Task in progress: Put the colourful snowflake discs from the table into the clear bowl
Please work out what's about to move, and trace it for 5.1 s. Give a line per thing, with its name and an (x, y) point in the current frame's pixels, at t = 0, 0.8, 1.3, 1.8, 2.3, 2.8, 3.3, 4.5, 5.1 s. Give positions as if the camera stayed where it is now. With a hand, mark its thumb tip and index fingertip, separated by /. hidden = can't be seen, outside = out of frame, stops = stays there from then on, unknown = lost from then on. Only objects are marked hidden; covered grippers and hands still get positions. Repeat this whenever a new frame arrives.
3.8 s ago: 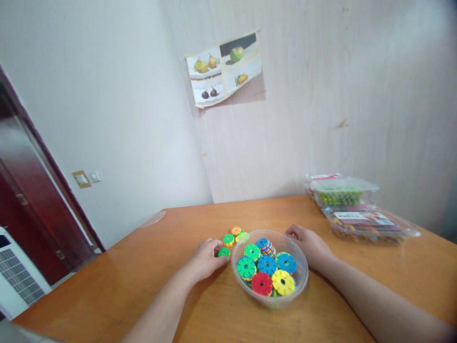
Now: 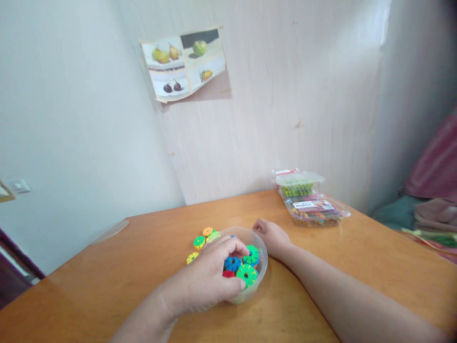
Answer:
yellow snowflake disc: (192, 257) (191, 256) (190, 256) (227, 244) (251, 255) stops
small green snowflake disc: hidden hidden (189, 251) (189, 251) (189, 251) (189, 251) (185, 260) (225, 229) (229, 240)

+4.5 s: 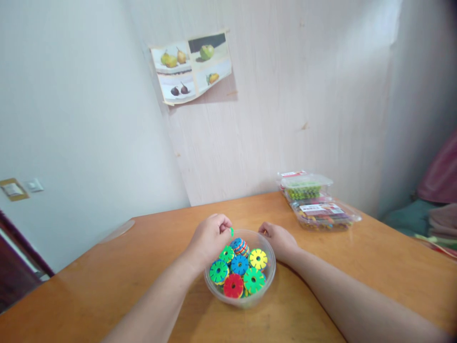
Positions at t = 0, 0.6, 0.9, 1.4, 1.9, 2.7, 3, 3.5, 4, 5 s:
small green snowflake disc: (232, 232) (236, 242) (236, 242) (238, 244) (239, 245) hidden hidden (237, 245) stops
small green snowflake disc: (203, 243) (203, 243) (203, 243) (203, 243) (203, 243) (203, 243) (203, 243) (203, 243) (204, 242) (230, 236)
left hand: (229, 233)/(230, 232) (230, 228)/(230, 234) (231, 236)/(235, 237) (232, 245)/(239, 247) (233, 246)/(240, 247) (247, 248)/(256, 253) (249, 249)/(258, 254) (206, 235)/(206, 232) (207, 244)/(207, 239) (231, 237)/(230, 233)

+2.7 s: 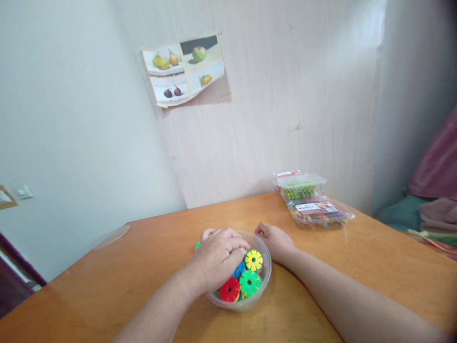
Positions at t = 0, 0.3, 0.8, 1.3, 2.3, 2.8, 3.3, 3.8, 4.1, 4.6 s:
small green snowflake disc: (198, 247) (198, 247) (198, 247) (200, 245) (226, 239) (233, 247) (233, 247) (233, 247) hidden hidden
small yellow snowflake disc: hidden hidden hidden hidden hidden hidden (201, 245) (204, 233) (230, 241) (232, 244)
left hand: (243, 250)/(252, 255) (245, 252)/(254, 256) (202, 238)/(203, 235) (204, 247)/(204, 242) (227, 240)/(226, 235) (216, 237)/(220, 236) (206, 251)/(204, 245) (208, 238)/(207, 232) (229, 244)/(227, 239) (225, 247)/(233, 247)

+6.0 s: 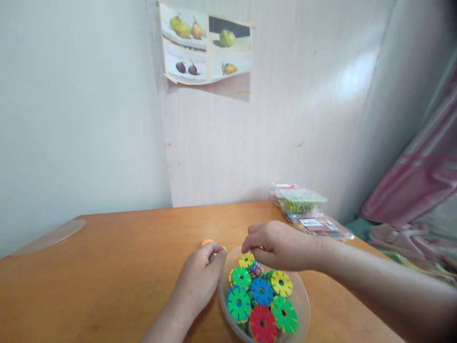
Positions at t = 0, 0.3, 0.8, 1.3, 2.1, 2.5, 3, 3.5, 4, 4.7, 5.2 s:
small yellow snowflake disc: (246, 259) (245, 261) (248, 260) (253, 259) (256, 262) (257, 258) (256, 257) (254, 257) (254, 256) (247, 259) (247, 259)
left hand: (225, 250)/(226, 264) (226, 255)/(228, 266) (226, 257)/(229, 268) (226, 256)/(230, 266) (248, 267)/(256, 251) (251, 266)/(262, 262) (250, 265)/(261, 264) (251, 266)/(261, 265) (252, 266)/(262, 271) (232, 254)/(241, 250) (229, 250)/(238, 248)
right hand: (258, 252)/(244, 257) (254, 258)/(243, 264) (262, 269)/(252, 273) (273, 276)/(257, 272) (279, 272)/(255, 263) (272, 264)/(274, 272) (266, 267)/(267, 270) (266, 271)/(263, 274) (268, 257)/(257, 257) (252, 268)/(252, 261) (266, 244)/(265, 245)

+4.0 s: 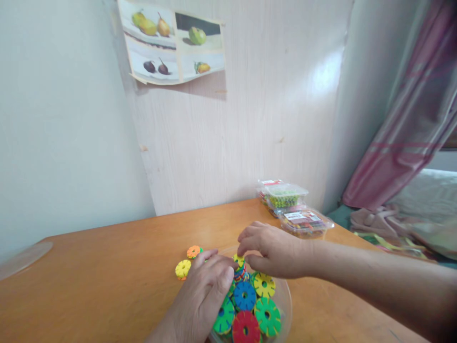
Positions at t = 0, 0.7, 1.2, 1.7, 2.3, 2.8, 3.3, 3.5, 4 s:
yellow snowflake disc: (183, 268) (183, 268) (183, 268) (183, 268) (183, 268) (183, 269) (203, 258) (232, 279) (245, 297)
left hand: (233, 272)/(245, 275) (213, 262)/(225, 255) (210, 258)/(222, 253) (205, 251)/(218, 253) (171, 259)/(174, 256) (184, 277)/(188, 270) (203, 267)/(204, 252) (232, 296)/(234, 275) (213, 263)/(213, 256)
right hand: (251, 259)/(241, 261) (236, 273)/(237, 264) (248, 245)/(248, 246) (265, 244)/(262, 246) (268, 241)/(266, 244) (264, 243)/(263, 248) stops

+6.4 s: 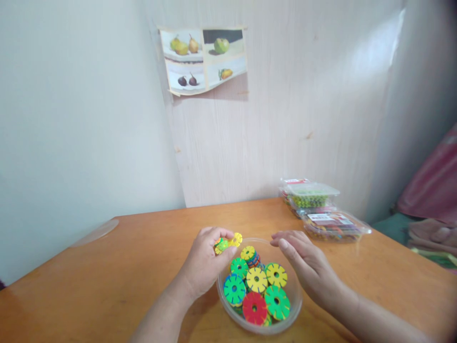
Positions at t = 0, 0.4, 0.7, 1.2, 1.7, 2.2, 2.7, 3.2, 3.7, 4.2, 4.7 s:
small yellow snowflake disc: (236, 239) hidden hidden hidden hidden hidden hidden hidden hidden hidden (231, 266)
lime green snowflake disc: hidden hidden (210, 252) (205, 245) (238, 249) (242, 253) (246, 252) stops
left hand: (234, 248)/(233, 240) (235, 247)/(240, 245) (211, 245)/(213, 239) (210, 247)/(210, 240) (241, 255)/(243, 246) (231, 245)/(235, 253) (238, 250)/(244, 254) (240, 257)/(247, 251) (248, 264)/(253, 254) (242, 253)/(249, 251) (229, 243)/(236, 246)
right hand: (282, 247)/(273, 249) (282, 246)/(273, 247) (285, 238)/(277, 241) (285, 236)/(277, 240) (281, 237)/(274, 242) (281, 237)/(275, 243) (280, 238)/(275, 244) (281, 238)/(276, 244) (278, 238)/(275, 246) (280, 238)/(275, 244) (277, 263)/(271, 263)

